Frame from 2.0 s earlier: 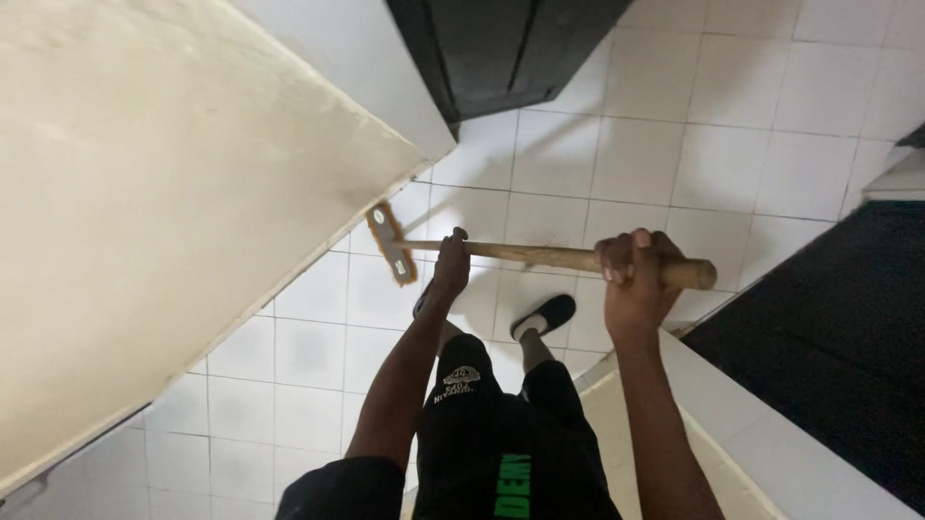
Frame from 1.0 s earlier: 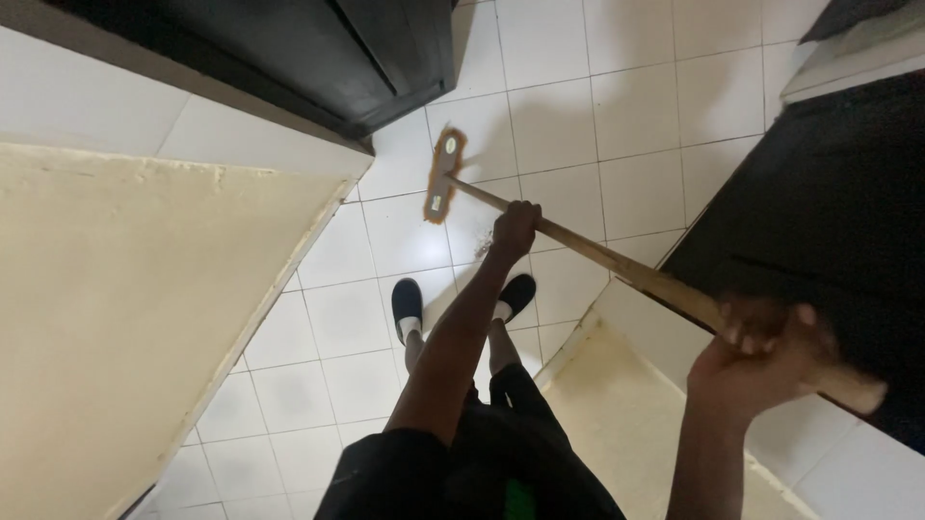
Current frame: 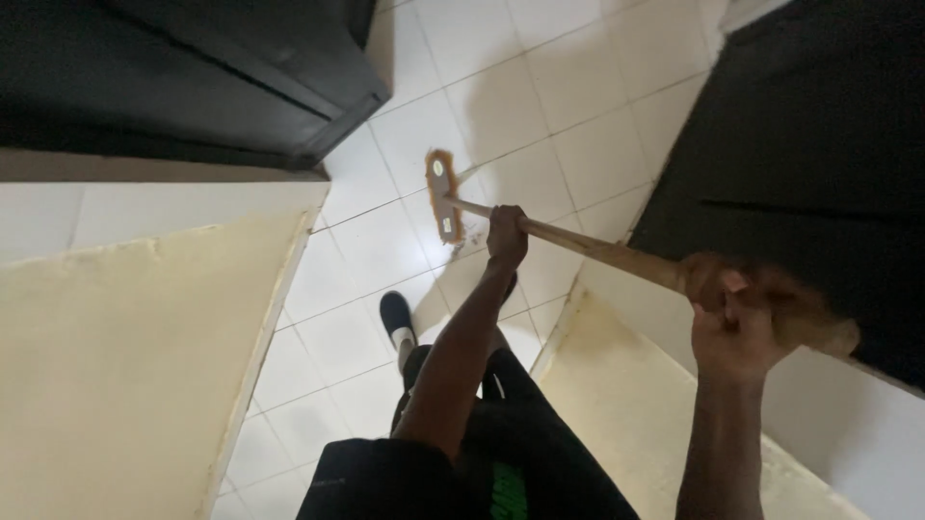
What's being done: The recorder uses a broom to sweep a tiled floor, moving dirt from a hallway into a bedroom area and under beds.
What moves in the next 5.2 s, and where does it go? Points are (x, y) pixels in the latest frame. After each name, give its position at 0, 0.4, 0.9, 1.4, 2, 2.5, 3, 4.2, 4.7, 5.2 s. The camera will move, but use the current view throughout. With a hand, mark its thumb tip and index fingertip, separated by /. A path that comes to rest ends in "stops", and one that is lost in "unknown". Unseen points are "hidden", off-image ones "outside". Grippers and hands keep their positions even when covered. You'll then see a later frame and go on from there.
wooden-handled broom with orange bristles: (542, 230) (500, 220) (538, 215) (612, 227) (571, 235) (633, 231) (625, 169) (391, 375) (484, 205) (553, 114)
left hand: (520, 221)/(521, 222) (483, 215)/(484, 208) (522, 215)/(527, 207) (582, 224)/(584, 220) (537, 238)/(542, 229) (583, 225)/(584, 223) (630, 215)/(593, 217) (410, 298)/(388, 315) (577, 55)/(537, 67) outside
right hand: (735, 282)/(729, 304) (727, 289)/(716, 307) (731, 275)/(728, 281) (852, 326)/(839, 350) (768, 301)/(762, 329) (891, 338)/(858, 370) (696, 244)/(764, 216) (395, 357)/(391, 368) (462, 202)/(467, 213) (516, 132)/(512, 146)

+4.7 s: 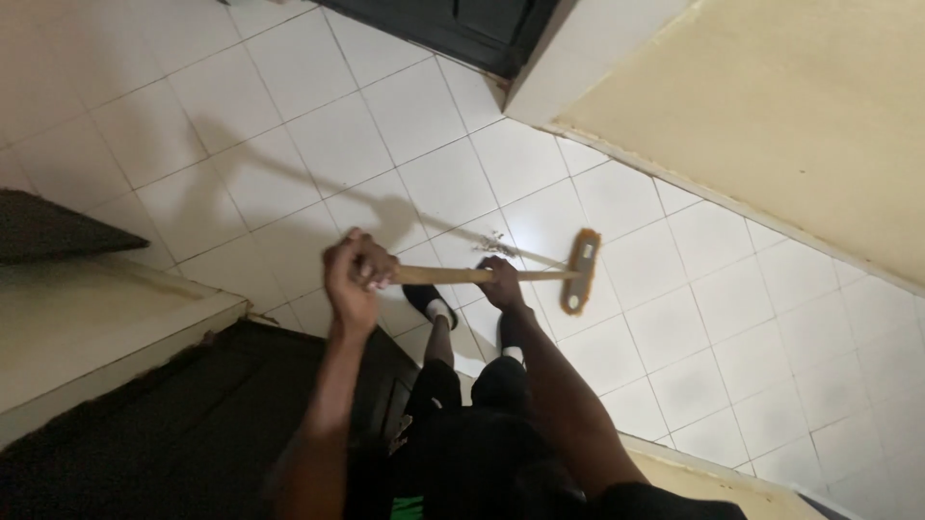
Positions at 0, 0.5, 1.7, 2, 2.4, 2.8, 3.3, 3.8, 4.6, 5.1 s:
wooden-handled broom with orange bristles: (477, 276) (398, 237) (367, 191) (424, 253) (400, 239) (275, 149) (407, 243) (314, 196) (522, 200) (487, 156)
left hand: (352, 234)/(365, 268) (195, 173)/(215, 241) (204, 111)/(189, 181) (241, 250)/(255, 249) (234, 175)/(257, 217) outside/(34, 86) (237, 223)/(255, 245) (85, 170)/(106, 221) (394, 173)/(404, 202) (350, 126)/(343, 127)
right hand: (470, 278)/(480, 272) (406, 239)/(419, 241) (387, 207)/(392, 201) (451, 258)/(457, 253) (432, 257)/(437, 248) (330, 176)/(338, 172) (448, 250)/(457, 246) (370, 206)/(372, 197) (535, 217)/(539, 212) (495, 181)/(495, 173)

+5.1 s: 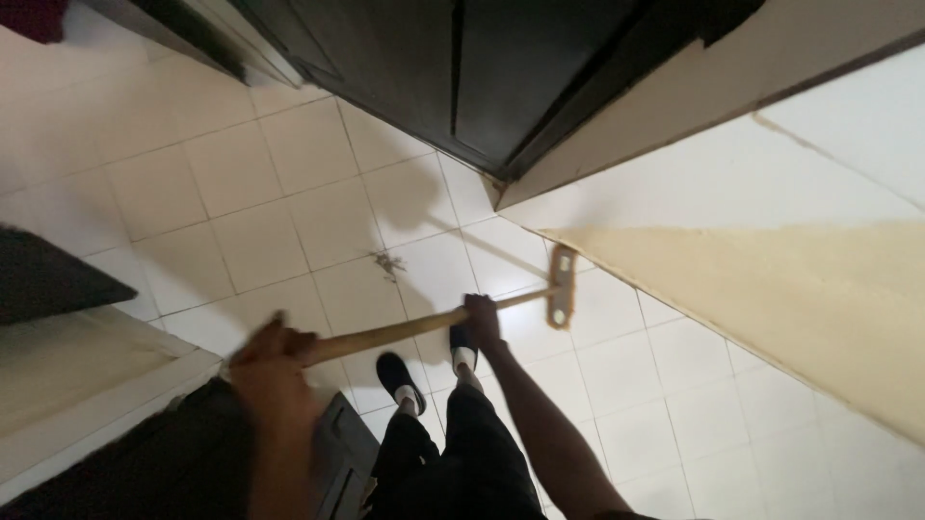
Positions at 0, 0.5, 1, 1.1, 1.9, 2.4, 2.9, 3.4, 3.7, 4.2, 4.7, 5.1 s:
wooden-handled broom with orange bristles: (448, 318) (346, 292) (312, 274) (285, 270) (307, 327) (182, 287) (138, 271) (240, 277) (116, 258) (170, 258) (151, 257) (82, 251)
left hand: (298, 330)/(293, 324) (11, 394)/(69, 403) (43, 328)/(55, 344) (16, 324)/(20, 358) (107, 361)/(125, 363) outside outside outside outside outside outside outside
right hand: (465, 314)/(466, 307) (365, 285)/(366, 282) (354, 267)/(356, 261) (339, 261)/(339, 257) (369, 321)/(370, 316) (271, 290)/(275, 276) (245, 273)/(254, 265) (320, 276)/(327, 271) (220, 257)/(226, 253) (262, 260)/(268, 251) (254, 254)/(250, 247) (212, 254)/(213, 243)

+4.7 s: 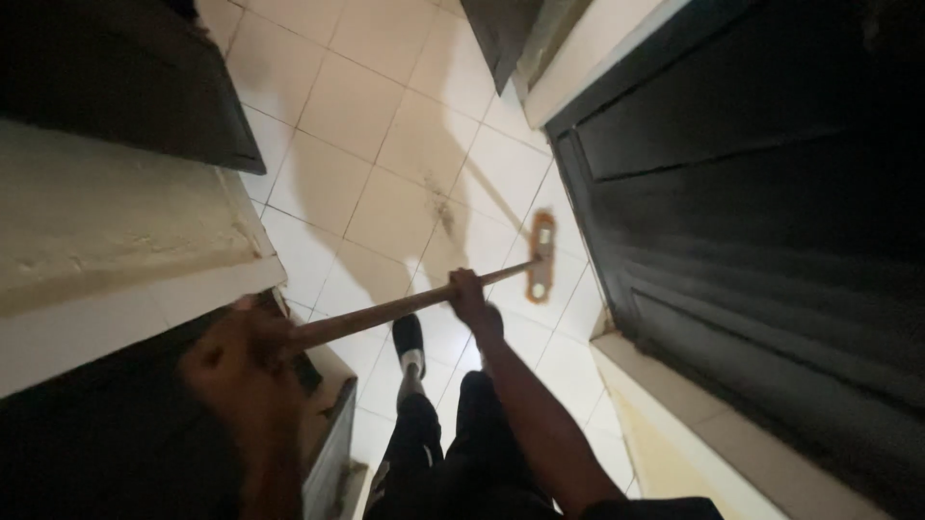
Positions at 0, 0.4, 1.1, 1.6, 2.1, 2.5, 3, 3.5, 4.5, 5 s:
wooden-handled broom with orange bristles: (434, 296) (434, 302) (436, 309) (317, 150) (389, 313) (355, 207) (358, 217) (412, 369) outside (358, 155)
left hand: (251, 305)/(268, 334) (234, 354)/(272, 400) (293, 266)/(295, 301) outside (260, 218)/(244, 241) (226, 60)/(214, 103) (89, 90)/(127, 182) (321, 270)/(318, 280) outside outside
right hand: (448, 287)/(451, 281) (439, 284)/(447, 278) (461, 315)/(464, 313) (356, 184)/(361, 179) (416, 329)/(420, 328) (388, 235)/(393, 234) (387, 225)/(391, 221) (423, 373)/(434, 367) (393, 70)/(395, 63) (389, 205)/(390, 200)

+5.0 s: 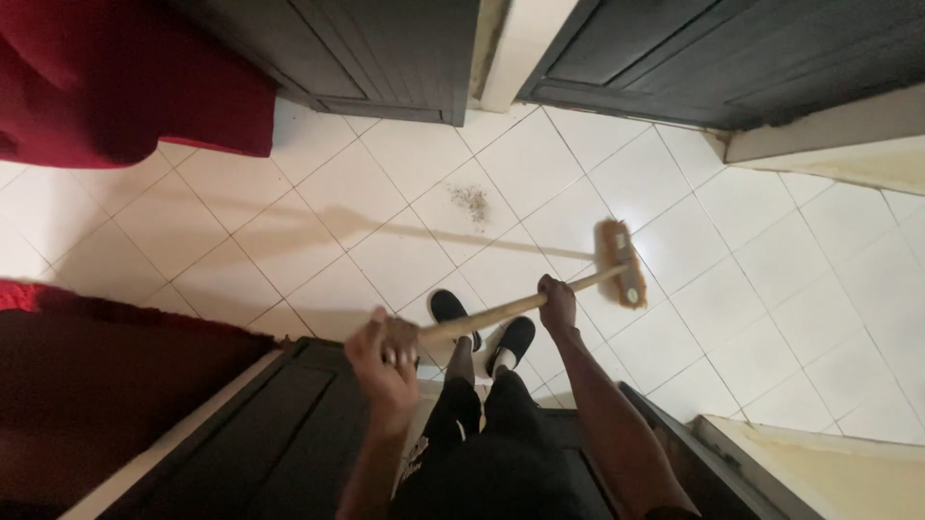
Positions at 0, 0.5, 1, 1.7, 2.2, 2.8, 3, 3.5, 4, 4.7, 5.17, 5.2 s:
wooden-handled broom with orange bristles: (526, 303) (379, 273) (415, 290) (497, 319) (435, 305) outside outside outside outside outside outside outside
black panelled door leaf: (694, 462) (694, 462) (694, 462) (694, 462) (694, 462) (694, 462) (694, 462) outside outside outside outside outside
left hand: (372, 319)/(390, 348) (71, 431)/(140, 444) (164, 403)/(203, 405) (381, 326)/(393, 330) (244, 320)/(259, 371) outside outside outside outside outside outside outside
right hand: (540, 290)/(537, 287) (402, 258)/(400, 257) (444, 271)/(442, 269) (507, 314)/(506, 303) (438, 280)/(435, 280) (663, 412)/(691, 405) (751, 514)/outside (785, 479)/(779, 486) (818, 443)/(810, 458) (918, 463)/(916, 483) (876, 485)/(890, 511) (873, 489)/(883, 512)

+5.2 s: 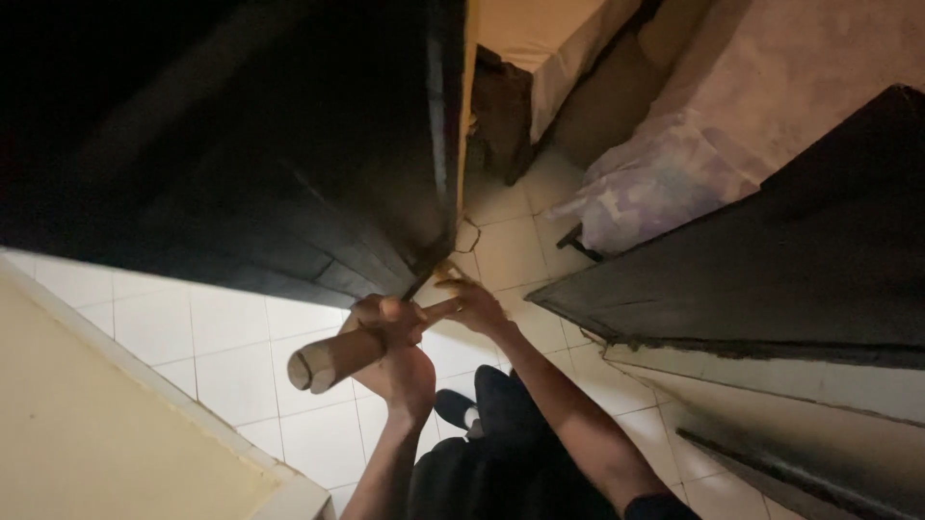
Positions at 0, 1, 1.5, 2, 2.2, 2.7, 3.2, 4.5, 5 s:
wooden-handled broom with orange bristles: (429, 313) (545, 163) (516, 186) (544, 174) (530, 188) (494, 186) (506, 203) (532, 132) (515, 176)
black panelled door leaf: (766, 267) (766, 267) (766, 267) (766, 267) (766, 267) (766, 267) (766, 267) (707, 360) (723, 407)
left hand: (391, 305)/(395, 317) (539, 159)/(534, 167) (521, 180)/(517, 179) (540, 192)/(541, 188) (504, 219)/(505, 217) (476, 214)/(479, 229) (483, 218)/(488, 228) (514, 196)/(509, 191) (511, 217)/(496, 225)
right hand: (441, 316)/(438, 288) (541, 180)/(544, 174) (504, 195)/(511, 199) (537, 191)/(543, 178) (522, 204)/(529, 188) (483, 191)/(489, 195) (495, 207)/(502, 208) (537, 266)/(545, 252) (532, 326)/(542, 323)

